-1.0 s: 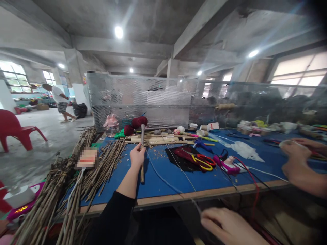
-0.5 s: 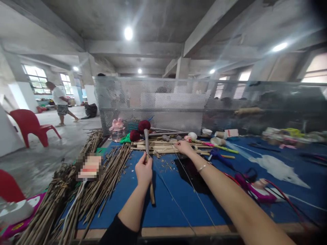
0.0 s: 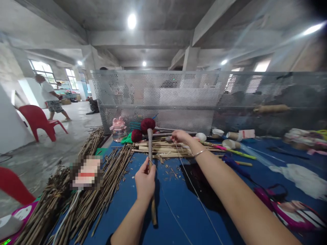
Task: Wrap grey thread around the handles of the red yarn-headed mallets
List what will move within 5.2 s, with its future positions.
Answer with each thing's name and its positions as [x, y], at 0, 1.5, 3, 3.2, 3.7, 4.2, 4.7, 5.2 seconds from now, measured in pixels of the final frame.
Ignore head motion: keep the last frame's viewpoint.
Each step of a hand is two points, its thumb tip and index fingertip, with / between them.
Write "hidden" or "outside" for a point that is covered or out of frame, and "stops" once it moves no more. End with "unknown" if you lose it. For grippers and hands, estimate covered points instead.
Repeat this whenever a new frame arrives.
red yarn-headed mallet: [151, 161] [152, 161] [166, 168] [166, 168] [168, 167] [171, 170] stops
grey thread: [186, 178] [191, 224] hidden [186, 230] [191, 229] stops
left hand: [155, 165]/[148, 158] [155, 166]/[150, 158] [169, 173]/[165, 170] [169, 174]/[165, 171] [169, 174]/[168, 172] [171, 174]/[172, 179] [173, 178]/[170, 180] [174, 179]/[169, 180]
right hand: [171, 135]/[171, 137] [250, 143]/[224, 143] unknown

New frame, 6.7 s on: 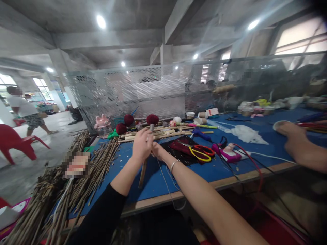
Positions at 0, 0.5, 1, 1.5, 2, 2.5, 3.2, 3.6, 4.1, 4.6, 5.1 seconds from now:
red yarn-headed mallet: [149, 145] [149, 145] [150, 144] [149, 147] [149, 149] [148, 149] [142, 154] [144, 158] stops
grey thread: [168, 180] [166, 179] [165, 178] [166, 178] [168, 180] [168, 181] [161, 177] [163, 181] stops
left hand: [154, 138]/[155, 136] [204, 199]/[204, 176] unknown

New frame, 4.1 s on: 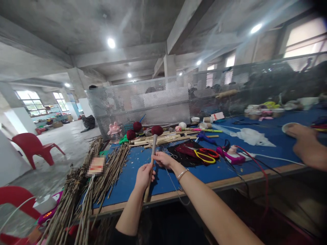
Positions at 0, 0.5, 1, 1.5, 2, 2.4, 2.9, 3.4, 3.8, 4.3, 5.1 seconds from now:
left hand: [154, 162]/[154, 166] [154, 162]/[153, 164] [155, 162]/[153, 164] [154, 161]/[150, 161] [155, 163]/[147, 159] [154, 163]/[146, 159] [155, 163]/[151, 161] [152, 163]/[153, 165] [152, 160]/[154, 162] [150, 159]/[152, 162] [153, 159]/[150, 162]
right hand: [152, 156]/[154, 158] [151, 157]/[153, 158] [150, 158]/[153, 159] [150, 159]/[152, 160] [150, 158]/[153, 159] [150, 158]/[154, 159] [151, 158]/[153, 159] [153, 163]/[151, 160] [154, 161]/[153, 157] [150, 155]/[153, 157] [150, 157]/[152, 160]

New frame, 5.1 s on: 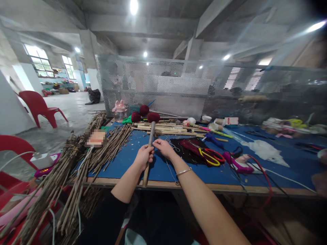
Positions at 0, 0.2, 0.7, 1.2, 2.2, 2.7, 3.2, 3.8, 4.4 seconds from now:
red yarn-headed mallet: [150, 144] [151, 143] [156, 144] [156, 143] [159, 143] stops
left hand: [156, 146]/[152, 148] [156, 144]/[153, 147] [159, 147]/[155, 151] [158, 147]/[152, 148] [161, 150]/[157, 150] stops
right hand: [153, 144]/[154, 147] [153, 142]/[155, 144] [155, 142]/[156, 145] [154, 142]/[156, 146] [157, 139]/[158, 143] stops

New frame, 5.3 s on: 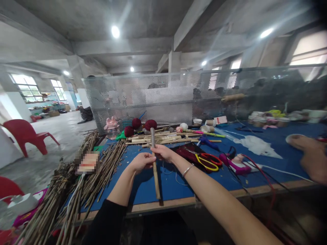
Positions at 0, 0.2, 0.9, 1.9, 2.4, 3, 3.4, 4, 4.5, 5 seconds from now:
red yarn-headed mallet: [154, 152] [155, 144] [156, 148] [157, 147] [157, 148] [157, 150] stops
grey thread: [177, 179] [178, 177] [176, 170] [175, 161] [175, 163] [178, 169] [176, 171] [174, 167] [176, 168] [177, 173]
left hand: [157, 159]/[154, 161] [159, 153]/[158, 155] [159, 157]/[158, 158] [159, 156]/[155, 158] [159, 156]/[161, 160] [160, 156]/[160, 159] [160, 156]/[156, 161] [160, 157]/[162, 162] [160, 158]/[162, 163] [159, 155]/[156, 159]

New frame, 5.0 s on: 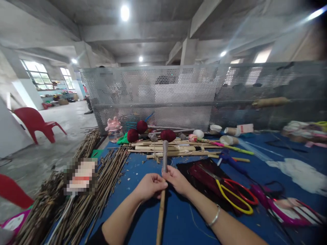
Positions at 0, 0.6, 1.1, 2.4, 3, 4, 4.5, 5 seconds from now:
red yarn-headed mallet: [165, 176] [160, 171] [162, 172] [157, 165] [148, 159] [152, 164] [156, 163] [160, 165]
grey thread: [193, 218] [185, 204] [188, 201] [174, 189] [177, 182] [160, 177] [163, 173] [166, 177]
left hand: [169, 185]/[163, 186] [164, 177]/[161, 176] [167, 181]/[160, 180] [159, 167]/[160, 171] [148, 164]/[151, 166] [157, 168]/[152, 168] [159, 167]/[156, 171] [162, 169]/[156, 170]
right hand: [162, 174]/[161, 174] [157, 168]/[157, 166] [159, 170]/[160, 170] [162, 168]/[159, 164] [187, 167]/[187, 173] [156, 163]/[157, 167] [159, 163]/[159, 165] [160, 165]/[159, 167]

